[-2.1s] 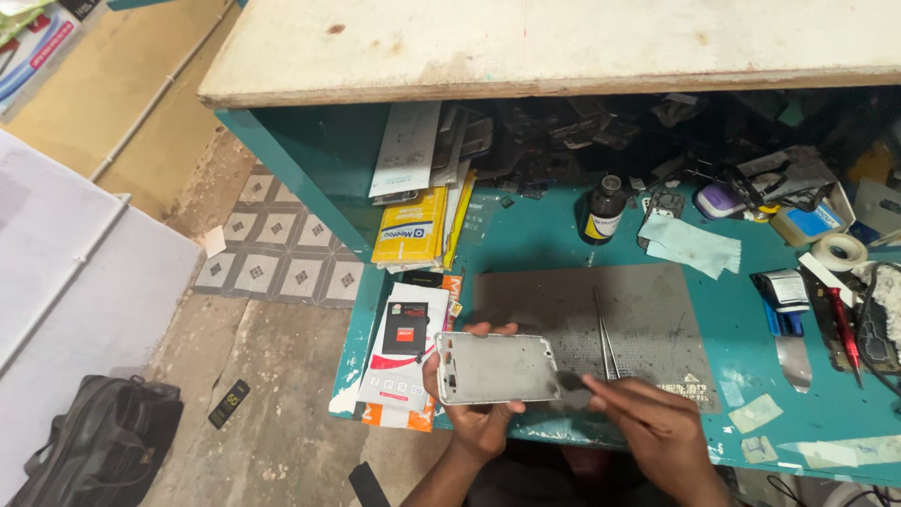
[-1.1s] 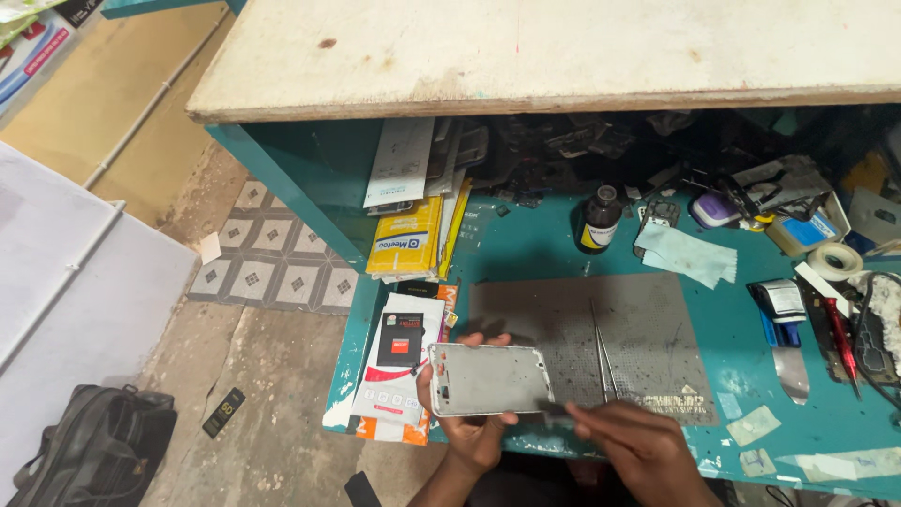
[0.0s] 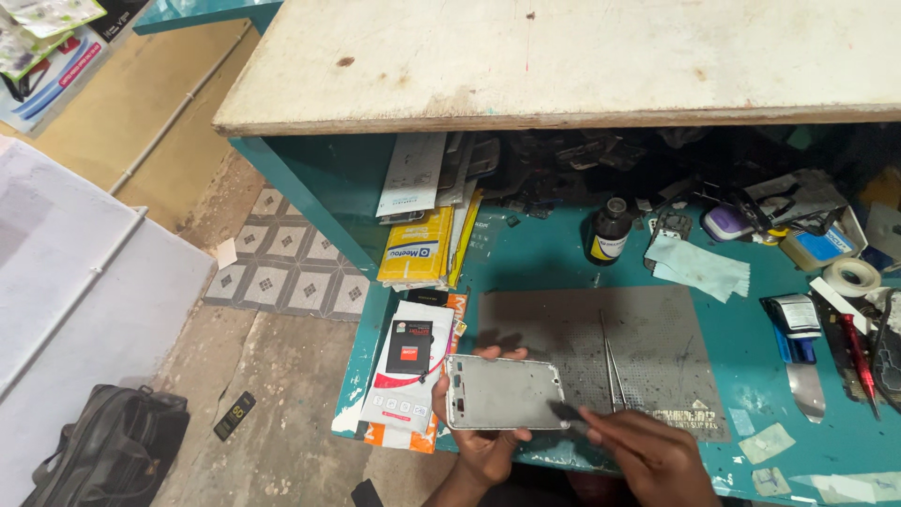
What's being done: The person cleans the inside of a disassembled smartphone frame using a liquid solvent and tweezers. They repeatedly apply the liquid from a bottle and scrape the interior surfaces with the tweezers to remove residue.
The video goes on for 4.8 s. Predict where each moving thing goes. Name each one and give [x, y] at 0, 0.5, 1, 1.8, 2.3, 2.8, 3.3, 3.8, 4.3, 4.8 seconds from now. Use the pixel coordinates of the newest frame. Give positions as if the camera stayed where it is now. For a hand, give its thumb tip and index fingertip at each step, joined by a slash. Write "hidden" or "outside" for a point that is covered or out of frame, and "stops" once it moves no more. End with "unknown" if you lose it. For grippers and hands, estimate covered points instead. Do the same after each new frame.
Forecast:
silver smartphone frame: [504, 393] [504, 391] [506, 392] [508, 391] [504, 391] [512, 386] [518, 391] [516, 392] [522, 396] [532, 395]
green and black toothbrush: [587, 422] [581, 438] [600, 413] [578, 429] [592, 419] [704, 360] [730, 357] [758, 353] stops
left hand: [530, 431]/[444, 375] [527, 426]/[446, 367] [527, 431]/[448, 370] [533, 429]/[449, 372] [527, 430]/[447, 371] [531, 423]/[457, 361] [541, 425]/[476, 366] [542, 429]/[478, 372] [543, 434]/[483, 372] [556, 437]/[503, 376]
right hand: [598, 442]/[583, 408] [592, 449]/[578, 416] [602, 437]/[592, 403] [596, 444]/[581, 410] [599, 440]/[587, 406] [695, 383]/[686, 333] [498, 149]/[371, 139] [681, 163]/[614, 89] [622, 410]/[640, 389] [625, 393]/[635, 385]

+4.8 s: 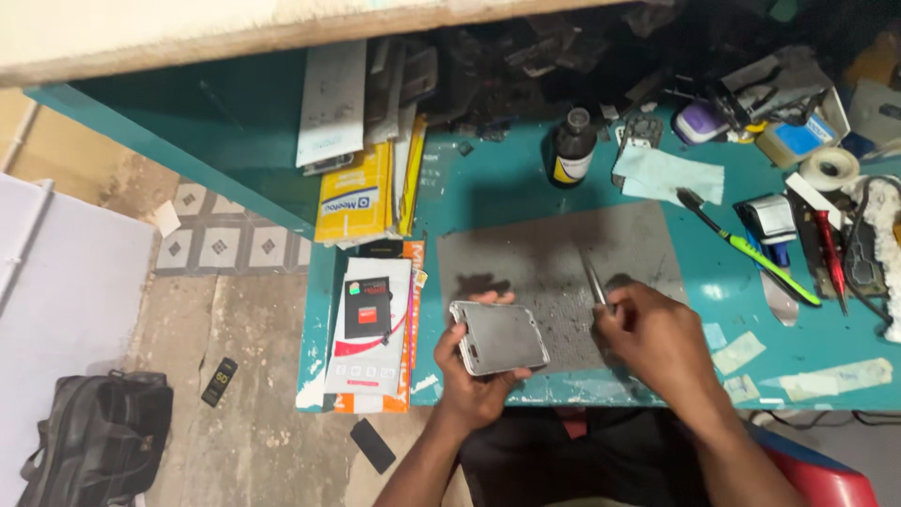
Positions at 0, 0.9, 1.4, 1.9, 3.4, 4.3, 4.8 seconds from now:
silver smartphone frame: [500, 338] [525, 339] [515, 341] [509, 338] [509, 358] stops
metal tweezers: [595, 287] [658, 308] [666, 318] [640, 352] [679, 317] [688, 312] [687, 312]
left hand: [531, 374]/[464, 326] [554, 378]/[507, 324] [543, 368]/[492, 332] [541, 369]/[490, 323] [535, 394]/[504, 339] [533, 381]/[511, 334] [525, 378]/[510, 327]
right hand: [603, 312]/[614, 301] [651, 329]/[659, 291] [624, 345]/[646, 314] [606, 368]/[616, 346] [623, 350]/[661, 297] [634, 347]/[683, 294] [634, 344]/[681, 292]

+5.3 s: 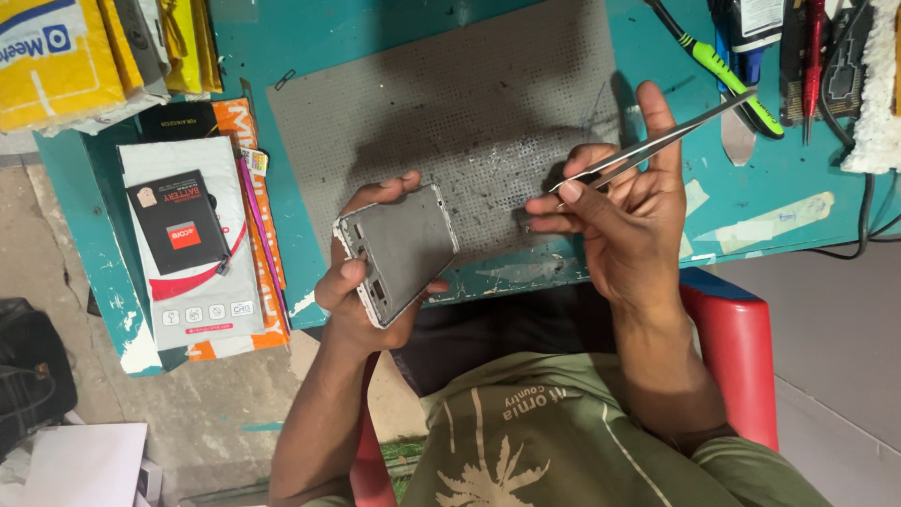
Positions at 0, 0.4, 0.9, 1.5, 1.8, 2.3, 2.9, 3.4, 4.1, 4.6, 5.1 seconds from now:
silver smartphone frame: [397, 252] [399, 252] [395, 254] [402, 240] [404, 239] [402, 238] [408, 234] [405, 233] [410, 241] [411, 234] [410, 231]
metal tweezers: [652, 142] [641, 143] [637, 108] [571, 62] [576, 85] [586, 90] [586, 90] [586, 90] [584, 58] [726, 42] [611, 122]
left hand: [395, 274]/[392, 200] [387, 273]/[388, 197] [449, 274]/[361, 265] [460, 262]/[355, 246] [463, 262]/[356, 247] [464, 260]/[357, 250] [465, 253]/[366, 246] [465, 252]/[365, 245] [467, 265]/[370, 251] [468, 259]/[377, 244] [462, 257]/[375, 235]
right hand: [573, 185]/[649, 89] [577, 183]/[657, 78] [574, 165]/[608, 82] [594, 138]/[602, 110] [600, 161]/[617, 125] [710, 129]/[742, 68] [694, 78]/outside [668, 94]/outside [587, 60]/[599, 33] [650, 97]/[683, 41] [559, 165]/[592, 112]

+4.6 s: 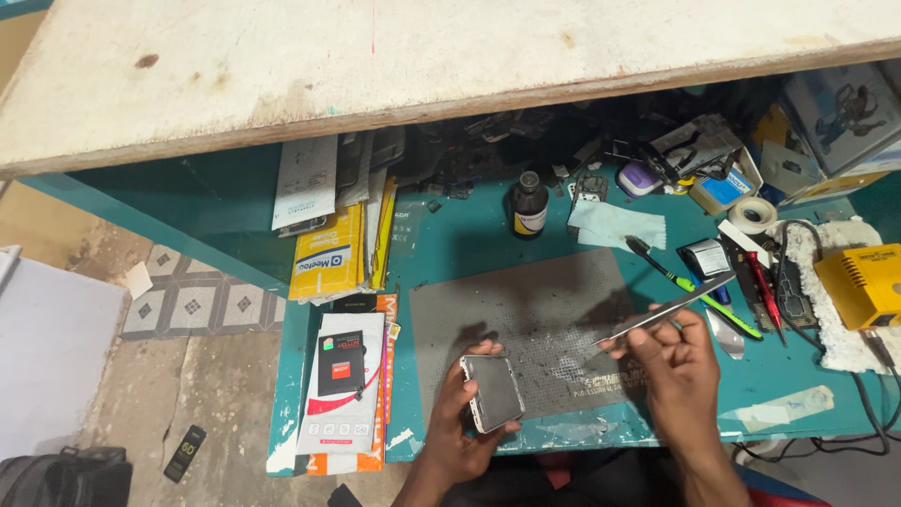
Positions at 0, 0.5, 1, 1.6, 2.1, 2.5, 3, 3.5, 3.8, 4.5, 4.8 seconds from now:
silver smartphone frame: [493, 392] [492, 391] [476, 401] [478, 402] [472, 398] [473, 399] [471, 398] [465, 402] [464, 401] [463, 404] [472, 395]
metal tweezers: [664, 311] [615, 350] [599, 375] [564, 360] [556, 363] [555, 364] [549, 356] [547, 358] [540, 360] [551, 348] [576, 340]
left hand: [524, 428]/[480, 383] [520, 425]/[478, 379] [505, 440]/[468, 396] [510, 443]/[470, 389] [507, 439]/[464, 388] [495, 426]/[464, 372] [491, 417]/[461, 364] [445, 393]/[458, 359] [440, 395]/[454, 361] [447, 402]/[451, 363] [507, 431]/[451, 385]
right hand: [635, 337]/[647, 312] [585, 377]/[603, 347] [560, 414]/[578, 385] [519, 394]/[542, 371] [513, 398]/[536, 375] [513, 398]/[535, 375] [507, 398]/[530, 370] [507, 396]/[527, 370] [506, 400]/[525, 371] [528, 403]/[532, 369] [557, 382]/[560, 345]

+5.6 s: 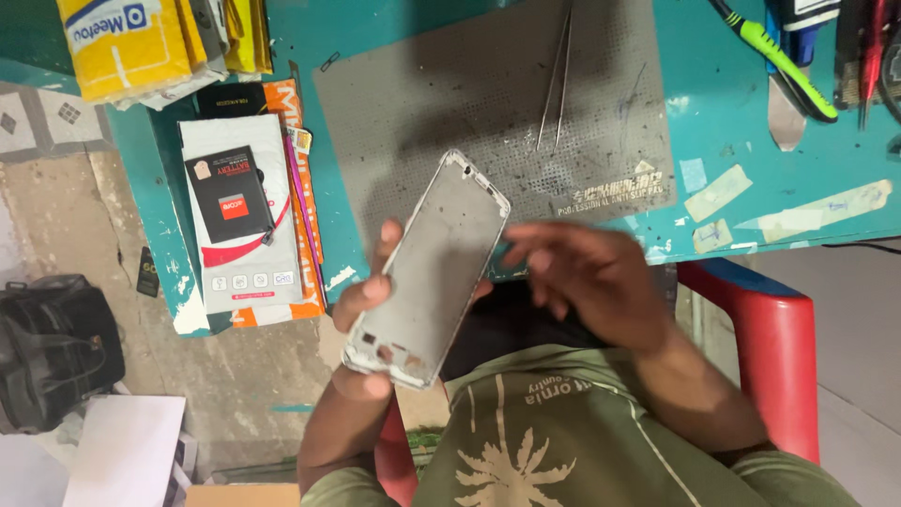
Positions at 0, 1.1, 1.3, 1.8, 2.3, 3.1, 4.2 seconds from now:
silver smartphone frame: [429, 270] [471, 298] [460, 290] [411, 278] [416, 280] [444, 276] [439, 281]
dark solvent bottle with label: hidden hidden hidden outside outside [514, 46] [510, 56]
left hand: [381, 385]/[378, 295] [499, 411]/[408, 254] [505, 401]/[398, 251] [503, 353]/[325, 233] [513, 354]/[343, 232] [504, 356]/[376, 223] [507, 372]/[375, 235]
right hand: [542, 249]/[524, 221] [509, 246]/[491, 231] [506, 241]/[486, 212] outside outside [518, 76]/[468, 42] [502, 106]/[469, 62]

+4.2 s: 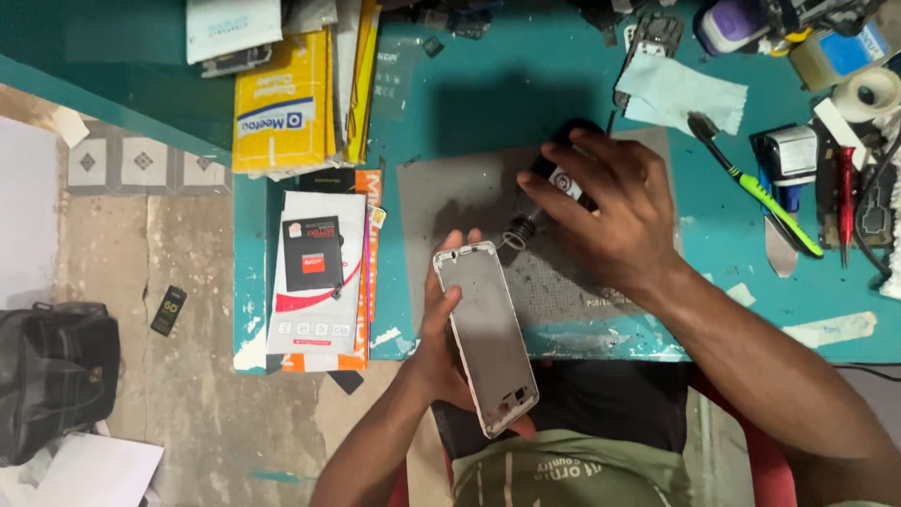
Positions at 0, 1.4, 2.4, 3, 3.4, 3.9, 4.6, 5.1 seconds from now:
silver smartphone frame: [486, 337] [491, 333] [484, 330] [479, 328] [475, 325] [475, 324] [472, 321] [470, 319]
dark solvent bottle with label: [558, 179] [568, 177] [564, 185] [561, 193] [561, 201] stops
left hand: [526, 430]/[452, 288] [530, 438]/[463, 291] [529, 433]/[452, 288] [529, 429]/[444, 288] [528, 425]/[436, 285] [528, 421]/[438, 284] [527, 415]/[435, 281] [528, 411]/[431, 280]
right hand: [543, 211]/[530, 178] [547, 203]/[528, 190] [545, 216]/[522, 202] [544, 222]/[519, 213] [544, 227]/[516, 221] [543, 227]/[517, 223] [544, 233]/[516, 228] [542, 235]/[514, 232]

